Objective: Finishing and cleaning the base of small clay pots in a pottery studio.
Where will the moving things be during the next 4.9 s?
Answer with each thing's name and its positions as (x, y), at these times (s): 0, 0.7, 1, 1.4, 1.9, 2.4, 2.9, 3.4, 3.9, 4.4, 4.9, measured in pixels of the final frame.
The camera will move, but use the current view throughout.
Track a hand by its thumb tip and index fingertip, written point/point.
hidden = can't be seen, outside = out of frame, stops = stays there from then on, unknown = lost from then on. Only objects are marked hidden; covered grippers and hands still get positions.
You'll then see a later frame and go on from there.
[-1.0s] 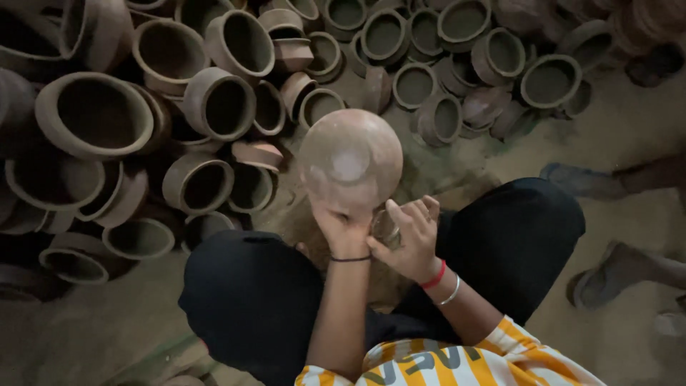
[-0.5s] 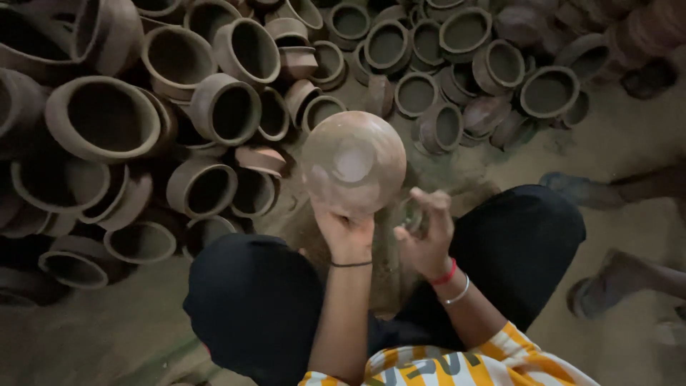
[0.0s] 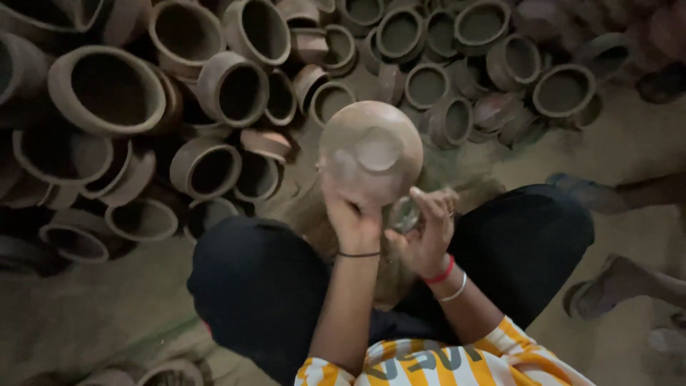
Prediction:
small clay pot: (371, 153) (374, 150) (379, 154) (379, 158) (382, 155) (393, 164) (394, 171) (403, 169) (399, 165) (418, 176) (434, 194)
metal ring scraper: (404, 214) (395, 205) (406, 196) (417, 209) (411, 210) (400, 217) (453, 154) (439, 208) (419, 191) (450, 142) (471, 145)
left hand: (324, 169)/(338, 149) (329, 174)/(350, 149) (336, 177)/(352, 157) (330, 177)/(343, 151) (330, 173)/(345, 151) (344, 170)/(370, 169) (355, 167)/(371, 186) (385, 177)/(389, 186) (379, 199)/(397, 189) (426, 208)/(419, 210) (435, 218)/(429, 218)
right hand: (384, 230)/(413, 190) (373, 214)/(415, 181) (379, 213)/(417, 167) (389, 219)/(424, 188) (391, 232)/(428, 191) (380, 232)/(409, 200) (456, 159)/(458, 130) (426, 237)/(451, 189) (404, 199)/(419, 166) (472, 152)/(450, 136) (490, 149)/(466, 131)

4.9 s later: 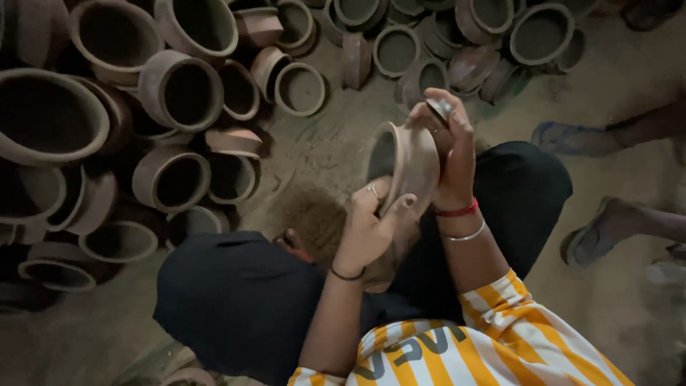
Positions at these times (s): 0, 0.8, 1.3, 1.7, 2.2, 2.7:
small clay pot: (405, 172) (363, 166) (359, 170) (377, 175) (413, 182) (400, 176)
metal ring scraper: (438, 110) (394, 201) (399, 197) (407, 144) (424, 138) (441, 132)
left hand: (410, 198)/(405, 197) (307, 212)/(359, 163) (334, 221)/(374, 170) (402, 201)/(391, 200) (429, 209)/(393, 223) (406, 187)/(405, 194)
right hand: (459, 113)/(432, 95) (366, 213)/(398, 175) (381, 210)/(395, 171) (398, 150)/(400, 127) (445, 153)/(410, 124) (448, 132)/(435, 122)

